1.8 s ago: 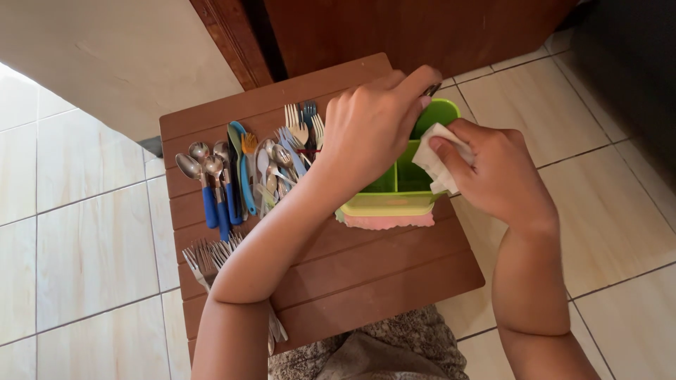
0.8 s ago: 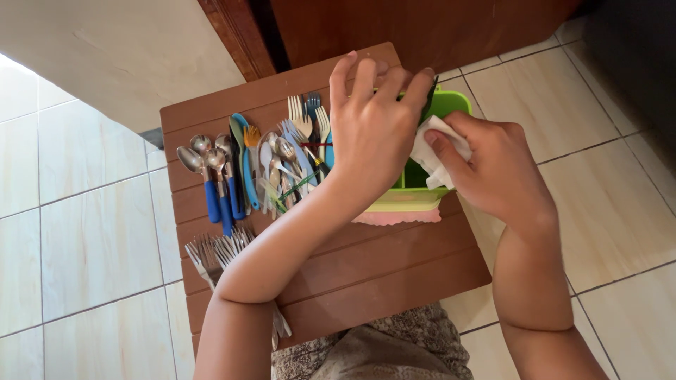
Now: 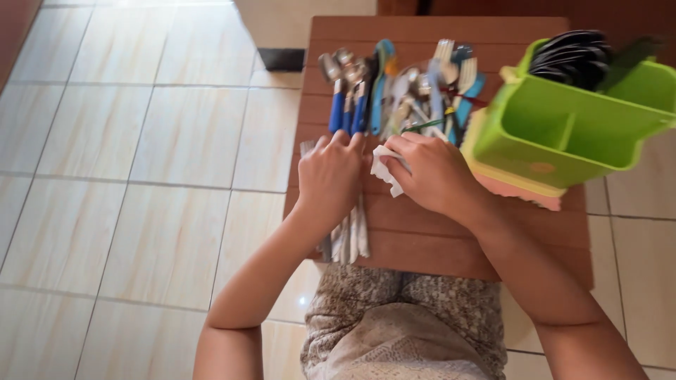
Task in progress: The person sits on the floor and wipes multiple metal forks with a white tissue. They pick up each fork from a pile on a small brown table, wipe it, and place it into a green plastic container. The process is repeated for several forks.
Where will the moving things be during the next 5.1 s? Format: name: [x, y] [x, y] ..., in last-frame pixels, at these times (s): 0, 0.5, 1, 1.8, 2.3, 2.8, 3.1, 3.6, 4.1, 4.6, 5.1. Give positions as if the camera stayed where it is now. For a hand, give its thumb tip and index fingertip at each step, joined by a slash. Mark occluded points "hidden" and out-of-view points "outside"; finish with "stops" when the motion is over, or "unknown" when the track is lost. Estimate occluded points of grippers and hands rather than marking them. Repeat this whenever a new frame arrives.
white tissue: [386, 170] [370, 173] [373, 169] [461, 79] outside outside [535, 17] [569, 7] [625, 2] [537, 41] [556, 32]
metal fork: hidden [331, 181] [331, 179] [427, 77] [549, 1] outside [544, 13] [538, 56] [539, 22] [537, 27] [535, 32]
left hand: [367, 161]/[356, 151] [338, 177]/[327, 167] [334, 173]/[325, 154] [429, 83]/[421, 91] [544, 22]/[534, 27] [512, 45]/[510, 41] [500, 58]/[546, 14] [538, 79]/[498, 85] [540, 44]/[536, 37] [492, 88]/[500, 68] [510, 69]/[520, 59]
right hand: [385, 159]/[389, 155] [366, 163]/[373, 160] [372, 160]/[375, 156] [478, 52]/[471, 47] outside outside [547, 16]/[530, 18] outside/[567, 2] [626, 36]/outside outside/[549, 40] [583, 0]/outside

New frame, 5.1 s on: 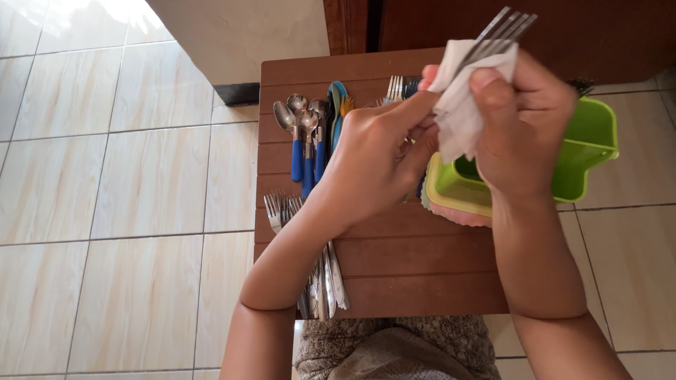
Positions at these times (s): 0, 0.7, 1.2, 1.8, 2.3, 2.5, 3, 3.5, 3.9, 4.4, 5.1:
white tissue: [463, 97] [554, 55] [494, 99] [489, 87] [534, 65] [464, 134] [478, 108] [500, 104] [461, 133] [500, 62] [487, 103]
metal fork: [444, 100] [441, 137] [441, 114] [447, 122] [447, 115] [451, 113] [446, 147] [458, 115] [434, 101] [449, 121] [435, 103]
left hand: [430, 134]/[436, 125] [425, 152]/[428, 161] [447, 131]/[431, 137] [443, 140]/[431, 144] [447, 138]/[440, 138] [440, 137]/[435, 138] [454, 162]/[437, 163] [459, 138]/[449, 137] [438, 121]/[427, 125] [453, 146]/[438, 145] [437, 125]/[434, 124]
right hand: [477, 71]/[455, 67] [570, 32]/[550, 50] [517, 72]/[482, 59] [497, 53]/[492, 65] [570, 46]/[535, 56] [467, 104]/[434, 82] [505, 48]/[485, 62] [525, 34]/[501, 23] [479, 91]/[465, 90] [534, 45]/[560, 39] [491, 75]/[515, 58]

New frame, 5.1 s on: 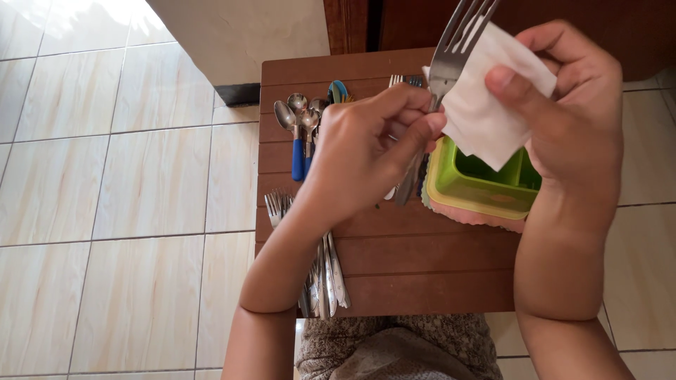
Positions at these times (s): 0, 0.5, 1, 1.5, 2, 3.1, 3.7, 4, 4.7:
white tissue: [488, 100] [487, 92] [462, 86] [574, 44] [460, 97] [455, 145] [467, 148] [441, 155] [516, 129]
metal fork: [436, 100] [438, 100] [451, 116] [450, 111] [457, 103] [442, 109] [435, 113] [436, 123] [398, 86]
left hand: [439, 123]/[436, 122] [442, 119]/[438, 118] [428, 146]/[428, 142] [447, 128]/[450, 129] [436, 123]/[435, 128] [407, 99]/[389, 97] [395, 102]/[385, 102] [418, 120]/[413, 115] [349, 79]/[344, 90]
right hand: [492, 73]/[516, 56] [522, 63]/[490, 56] [465, 74]/[457, 79] [584, 29]/[560, 3] [473, 78]/[444, 79] [450, 115]/[458, 131] [466, 119]/[466, 124] [435, 131]/[439, 136] [529, 94]/[547, 115]

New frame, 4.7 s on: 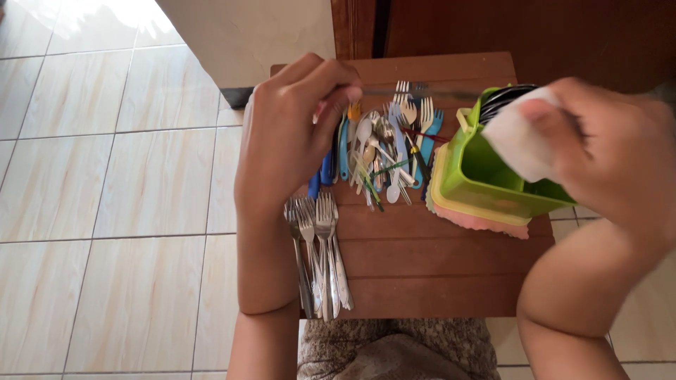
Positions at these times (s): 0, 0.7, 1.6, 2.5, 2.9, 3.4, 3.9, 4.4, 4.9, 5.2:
white tissue: [520, 137] [437, 164] [452, 153] [433, 161] [452, 161] [459, 165] [472, 160] [431, 164] [431, 164] [450, 156]
metal fork: [407, 93] [440, 135] [427, 122] [430, 136] [430, 137] [437, 138] [439, 131] [437, 133] [435, 131] [430, 130]
left hand: [359, 85]/[354, 95] [427, 130]/[419, 134] [401, 110]/[390, 118] [424, 126]/[390, 150] [394, 120]/[390, 133] [410, 124]/[410, 127] [381, 107]/[377, 119] [418, 127]/[418, 132] [418, 129]/[418, 131] [396, 113]/[391, 121]
right hand: [533, 104]/[550, 125] [446, 149]/[442, 150] [462, 135]/[457, 132] [440, 145]/[421, 133] [454, 149]/[442, 133] [458, 148]/[454, 151] [483, 132]/[499, 154] [438, 140]/[461, 155] [432, 138]/[459, 156] [452, 136]/[458, 137]

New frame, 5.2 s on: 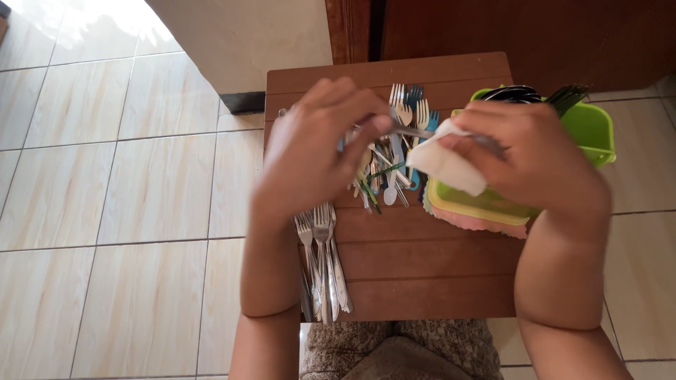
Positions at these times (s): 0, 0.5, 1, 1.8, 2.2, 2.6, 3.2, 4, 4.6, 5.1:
white tissue: [444, 158] [420, 162] [464, 164] [413, 153] [407, 160] [408, 163] [417, 162] [425, 169] [416, 170] [398, 173]
metal fork: [423, 133] [412, 135] [396, 132] [421, 120] [413, 125] [416, 133] [412, 131] [418, 139] [417, 135] [399, 137]
left hand: [387, 118]/[383, 126] [388, 126]/[393, 126] [341, 113]/[340, 122] [408, 104]/[406, 86] [403, 103]/[400, 80] [405, 109]/[406, 78] [401, 105]/[401, 69] [414, 122]/[418, 89] [413, 131]/[415, 92] [395, 115]/[379, 90]
right hand: [445, 139]/[451, 139] [420, 136]/[447, 154] [458, 139]/[479, 154] [416, 126]/[427, 145] [405, 139]/[418, 153] [413, 136]/[415, 148] [410, 146]/[404, 131] [432, 139]/[431, 156] [426, 138]/[454, 164] [393, 152]/[401, 158]

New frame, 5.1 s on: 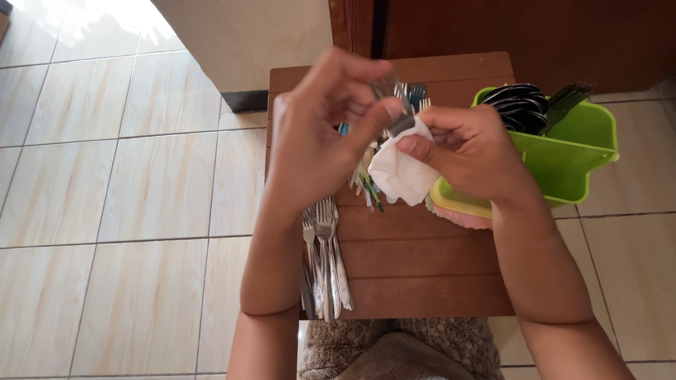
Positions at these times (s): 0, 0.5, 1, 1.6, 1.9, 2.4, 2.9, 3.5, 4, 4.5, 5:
white tissue: [402, 166] [435, 121] [442, 117] [498, 107] [519, 76] [463, 101] [474, 100] [456, 92] [534, 51] [447, 110] [480, 89]
metal fork: [405, 129] [452, 109] [452, 117] [440, 164] [420, 106] [439, 111] [448, 114] [448, 134] [444, 120] [449, 117] [451, 136]
left hand: [402, 105]/[386, 79] [413, 153]/[417, 144] [400, 155]/[396, 161] [441, 166]/[441, 175] [422, 115]/[424, 115] [435, 127]/[437, 128] [452, 131]/[441, 135] [449, 146]/[447, 149] [447, 135]/[435, 146] [430, 146]/[437, 147] [456, 152]/[433, 164]
right hand: [398, 145]/[406, 151] [451, 94]/[451, 97] [468, 83]/[464, 83] [515, 73]/[506, 64] [568, 39]/[537, 34] [475, 71]/[514, 23] [460, 100]/[464, 119] [477, 72]/[472, 79] [584, 36]/[542, 21] [458, 90]/[442, 100] [520, 62]/[503, 101]

